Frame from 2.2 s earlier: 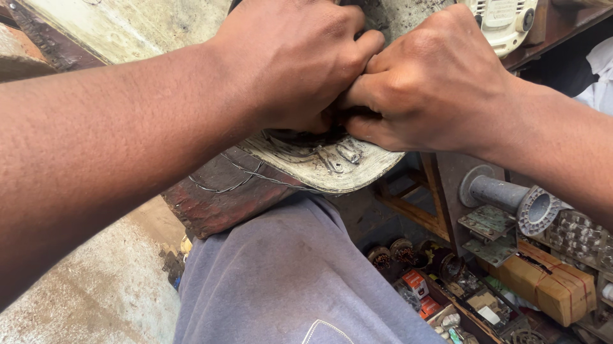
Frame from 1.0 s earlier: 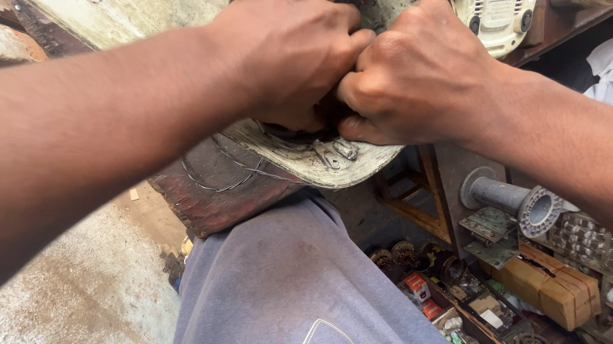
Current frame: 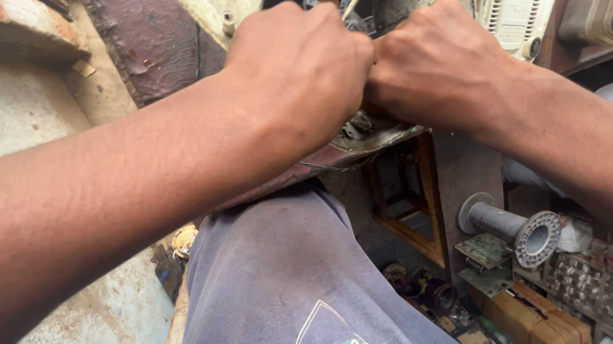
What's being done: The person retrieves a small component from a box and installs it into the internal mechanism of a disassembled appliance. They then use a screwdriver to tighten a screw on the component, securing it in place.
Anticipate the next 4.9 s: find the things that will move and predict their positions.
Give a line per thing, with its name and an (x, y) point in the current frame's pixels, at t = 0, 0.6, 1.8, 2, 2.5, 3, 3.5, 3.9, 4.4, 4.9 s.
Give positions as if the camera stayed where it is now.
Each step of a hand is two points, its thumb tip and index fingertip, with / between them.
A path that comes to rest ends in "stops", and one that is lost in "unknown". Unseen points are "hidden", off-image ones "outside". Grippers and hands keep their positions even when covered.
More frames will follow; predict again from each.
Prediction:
left hand: (339, 77)/(334, 73) (326, 107)/(334, 72) (318, 61)/(319, 59) (321, 63)/(318, 63) (314, 70)/(311, 70) (284, 130)/(276, 107) (268, 124)/(267, 111) (330, 88)/(330, 82) (338, 103)/(334, 100) (279, 159)/(277, 151)
right hand: (386, 81)/(403, 80) (362, 90)/(391, 74) (392, 83)/(396, 78) (368, 89)/(392, 78) (364, 92)/(378, 80) (352, 97)/(373, 82) (353, 97)/(378, 86) (357, 97)/(375, 81) (357, 107)/(392, 83) (342, 104)/(391, 81)

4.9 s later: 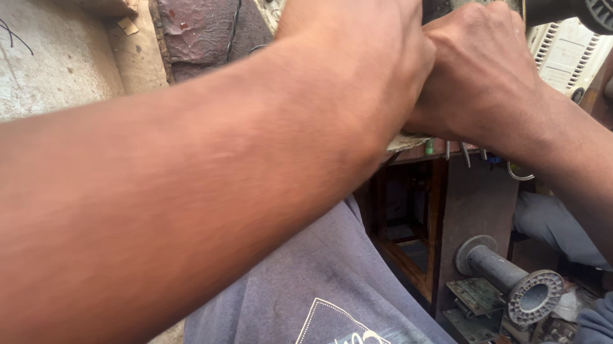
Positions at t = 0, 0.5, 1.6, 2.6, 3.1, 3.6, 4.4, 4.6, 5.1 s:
left hand: (305, 134)/(304, 127) (278, 149)/(280, 137) (328, 96)/(330, 80) (281, 145)/(289, 118) (269, 155)/(275, 126) (268, 152)/(276, 120) (342, 110)/(343, 74) (334, 122)/(337, 66) (321, 96)/(326, 61)
right hand: (376, 97)/(432, 81) (394, 97)/(421, 93) (363, 99)/(404, 83) (363, 90)/(382, 82) (358, 90)/(382, 55) (346, 99)/(374, 59) (363, 85)/(382, 72) (360, 86)/(380, 70) (351, 86)/(382, 71)

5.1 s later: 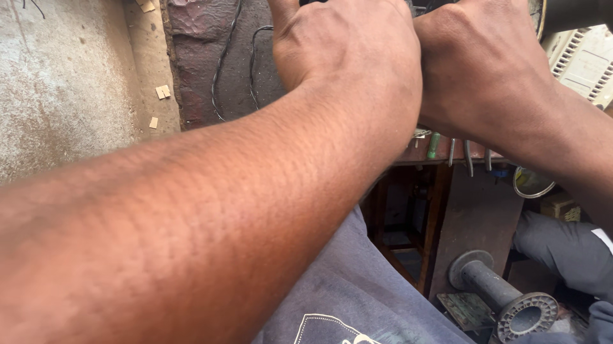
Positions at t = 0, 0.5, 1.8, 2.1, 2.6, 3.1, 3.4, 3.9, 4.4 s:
left hand: (350, 89)/(359, 54) (361, 74)/(357, 51) (352, 64)/(349, 55) (357, 54)/(351, 48) (363, 90)/(371, 61) (388, 55)/(383, 56) (393, 78)/(384, 59) (404, 64)/(402, 92) (415, 56)/(429, 86)
right hand: (381, 83)/(416, 70) (382, 81)/(416, 68) (387, 77)/(412, 60) (389, 76)/(412, 61) (393, 79)/(423, 69) (394, 80)/(426, 63) (403, 88)/(439, 63) (390, 86)/(429, 63) (408, 93)/(427, 69)

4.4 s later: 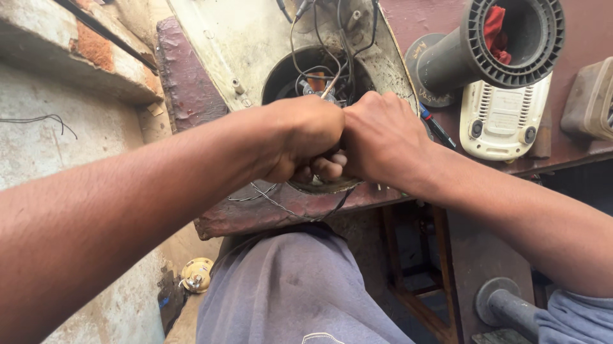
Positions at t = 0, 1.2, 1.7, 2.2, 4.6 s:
cream sleeved wire: (330, 86) (342, 91) (343, 93) (340, 93) hidden
left hand: (334, 131)/(347, 151) (339, 137)/(352, 158) (344, 133)/(357, 153) (348, 142)/(360, 163) (331, 129)/(327, 119)
right hand: (340, 155)/(349, 136) (351, 150)/(362, 141) (350, 149)/(351, 142) (358, 149)/(361, 142) (360, 143)/(381, 122)

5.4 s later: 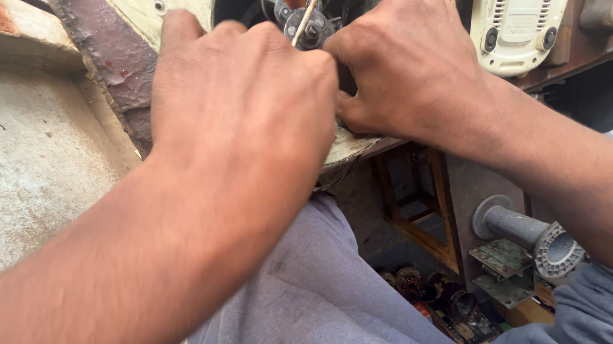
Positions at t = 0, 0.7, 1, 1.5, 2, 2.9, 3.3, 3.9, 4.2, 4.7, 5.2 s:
cream sleeved wire: (304, 22) (302, 24) (285, 31) (312, 13) (320, 6) (291, 27) (286, 23) (293, 25) (294, 26) (301, 26) (300, 26)
left hand: (289, 107)/(284, 126) (297, 95)/(287, 94) (284, 93)/(279, 105) (310, 98)/(295, 97) (264, 157)/(264, 130) (298, 112)/(289, 94) (305, 105)/(296, 90) (304, 108)/(292, 84) (306, 104)/(291, 84) (306, 108)/(301, 89) (309, 120)/(304, 86)
right hand: (338, 93)/(349, 72) (327, 103)/(349, 75) (333, 99)/(348, 76) (343, 106)/(353, 82) (338, 105)/(353, 83) (336, 101)/(330, 64) (336, 98)/(336, 61) (333, 105)/(355, 77) (334, 105)/(357, 78) (328, 97)/(351, 74) (334, 103)/(344, 73)

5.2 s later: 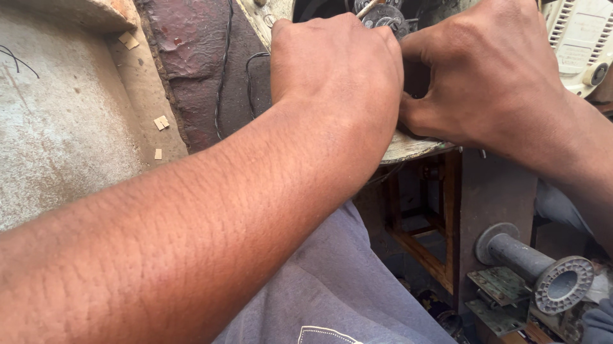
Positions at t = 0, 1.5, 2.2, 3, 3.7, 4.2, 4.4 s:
cream sleeved wire: (368, 9) (375, 16) (383, 16) (352, 18) (343, 28) stops
left hand: (357, 107)/(357, 72) (370, 102)/(360, 73) (372, 102)/(365, 83) (351, 129)/(340, 131) (328, 143)/(321, 144) (344, 135)/(330, 139) (352, 127)/(330, 131)
right hand: (385, 94)/(402, 65) (388, 94)/(406, 59) (386, 96)/(400, 58) (455, 81)/(451, 66) (370, 89)/(390, 76) (372, 83)/(389, 82) (371, 88)/(388, 80)

